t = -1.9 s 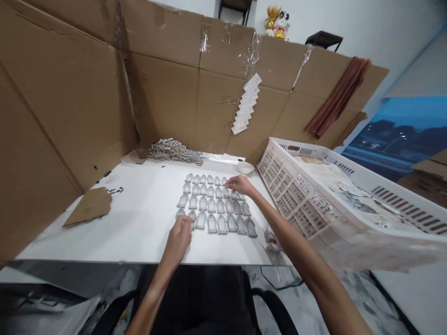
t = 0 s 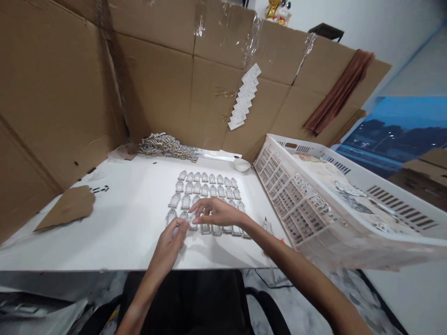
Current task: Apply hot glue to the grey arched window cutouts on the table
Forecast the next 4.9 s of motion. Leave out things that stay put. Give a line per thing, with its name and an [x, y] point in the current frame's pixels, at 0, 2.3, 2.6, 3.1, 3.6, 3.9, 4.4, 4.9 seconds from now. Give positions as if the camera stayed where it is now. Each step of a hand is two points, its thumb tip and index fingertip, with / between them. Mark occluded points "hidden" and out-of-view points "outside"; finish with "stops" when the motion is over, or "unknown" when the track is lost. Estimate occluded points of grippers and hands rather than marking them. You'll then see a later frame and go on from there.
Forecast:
small translucent pane: hidden hidden hidden hidden [191, 226] [198, 224] [240, 195] [248, 199]
right hand: [192, 225]/[189, 216] [234, 202]/[230, 201] [234, 201]/[230, 199] [202, 220]/[199, 216] [196, 226]/[195, 223] [199, 220]/[200, 217] [237, 191]/[238, 191] [247, 192]/[246, 193]

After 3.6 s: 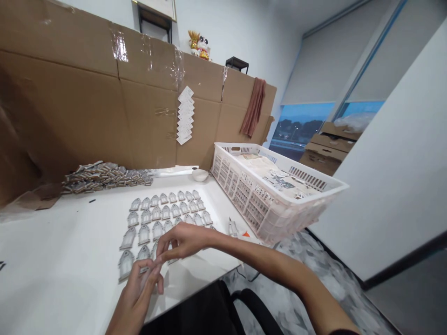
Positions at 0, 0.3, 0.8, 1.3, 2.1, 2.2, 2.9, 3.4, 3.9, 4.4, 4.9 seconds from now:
small translucent pane: [154, 266] [162, 260] [202, 209] [211, 210] [208, 217] [208, 217] [208, 217] [207, 220] hidden hidden hidden
small translucent pane: hidden hidden hidden hidden hidden hidden hidden hidden [162, 265] [176, 232] [199, 201]
left hand: [158, 267]/[153, 270] [159, 266]/[157, 267] [156, 265]/[157, 262] [154, 264]/[150, 282] [154, 262]/[159, 279] [155, 262]/[160, 278] [155, 263]/[161, 277] [155, 264]/[160, 264] [165, 268]/[166, 271] [145, 258]/[148, 262] [142, 265]/[148, 271]
right hand: [158, 264]/[158, 260] [162, 255]/[164, 251] [198, 206]/[199, 206] [209, 204]/[208, 205] [212, 213]/[209, 214] [213, 213]/[209, 214] [211, 213]/[208, 214] [210, 220]/[206, 218] [167, 262]/[162, 260] [177, 227]/[175, 227] [200, 196]/[198, 198]

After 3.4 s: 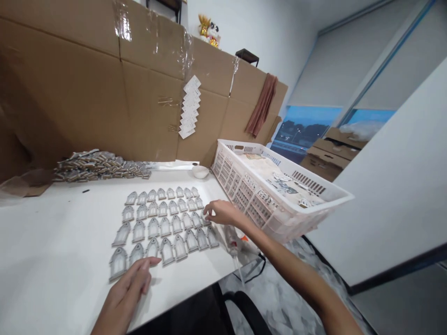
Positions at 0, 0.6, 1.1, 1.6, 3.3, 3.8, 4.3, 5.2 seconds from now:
small translucent pane: hidden [156, 266] [173, 232] [198, 198] hidden hidden hidden hidden
small translucent pane: hidden hidden hidden hidden [150, 264] [158, 241] [201, 198] [193, 200]
left hand: [149, 264]/[154, 263] [159, 270]/[161, 271] [139, 258]/[142, 260] [136, 265]/[141, 270] unknown
right hand: [208, 219]/[204, 217] [162, 264]/[156, 261] [174, 227]/[172, 227] [199, 194]/[198, 196] [154, 265]/[150, 260] [162, 235]/[162, 233] [202, 195]/[200, 198] [196, 198]/[193, 199]

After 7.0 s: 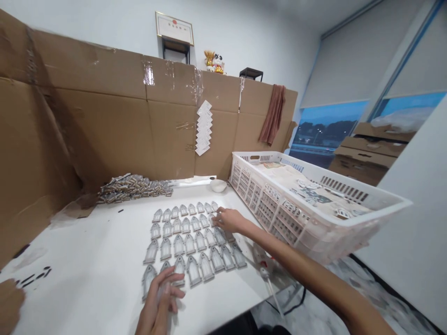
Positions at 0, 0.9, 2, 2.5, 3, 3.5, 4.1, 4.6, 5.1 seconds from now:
stack of small translucent panes: [161, 291] [156, 299] [157, 298] [159, 301] stops
small translucent pane: hidden hidden hidden hidden hidden [179, 285] [197, 236] [211, 220] [211, 221]
left hand: [169, 283]/[172, 270] [171, 279]/[176, 271] [174, 279]/[176, 272] [177, 281]/[176, 286] [176, 283]/[178, 284] [178, 285]/[183, 287] [175, 282]/[176, 289] [171, 282]/[178, 287] [171, 280]/[179, 286]
right hand: [214, 223]/[213, 222] [214, 224]/[212, 222] [215, 225]/[213, 220] [181, 281]/[180, 281] [181, 259]/[184, 261] [175, 288]/[183, 286] [196, 231]/[200, 234] [208, 217]/[209, 219] [207, 218]/[210, 219]

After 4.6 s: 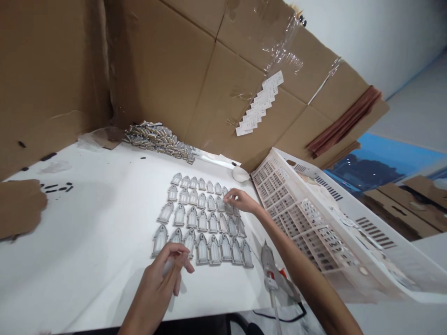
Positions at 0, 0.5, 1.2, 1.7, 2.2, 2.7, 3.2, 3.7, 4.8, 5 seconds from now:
stack of small translucent panes: [168, 265] [169, 265] [165, 262] [164, 256] [162, 255] [162, 262] [180, 217] [201, 191] [186, 196] [189, 196]
small translucent pane: hidden hidden hidden hidden hidden hidden hidden [211, 190] [213, 200] [213, 200]
left hand: [186, 252]/[186, 255] [186, 251]/[187, 255] [186, 247]/[184, 249] [181, 255]/[180, 243] [182, 255]/[181, 244] [179, 256]/[181, 246] [195, 218]/[194, 208] [212, 194]/[207, 186] [190, 188]/[192, 184] [192, 186]/[195, 185]
right hand: [225, 200]/[224, 202] [223, 200]/[224, 202] [216, 213]/[211, 211] [216, 247]/[210, 241] [214, 248]/[208, 244] [228, 204]/[222, 198] [224, 197]/[219, 194] [210, 189]/[207, 190] [212, 196]/[209, 195] [213, 197]/[210, 196]

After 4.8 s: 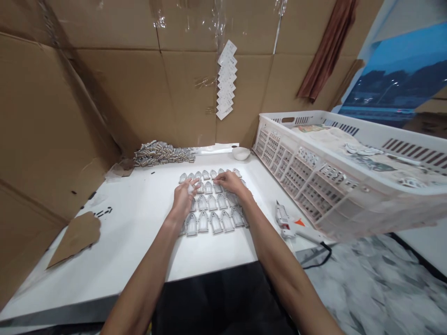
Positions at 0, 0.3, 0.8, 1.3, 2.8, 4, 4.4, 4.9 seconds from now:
small translucent pane: hidden hidden hidden [203, 181] [209, 188] stops
left hand: [191, 182]/[192, 178] [192, 180]/[194, 178] [199, 178]/[201, 182] [198, 176]/[200, 182] [193, 184]/[192, 181] stops
right hand: [216, 182]/[213, 182] [216, 183]/[214, 183] [216, 177]/[214, 177] [204, 177]/[203, 180] [209, 185]/[209, 187] [210, 188]/[209, 183] [210, 186]/[209, 183] [209, 188]/[210, 187]

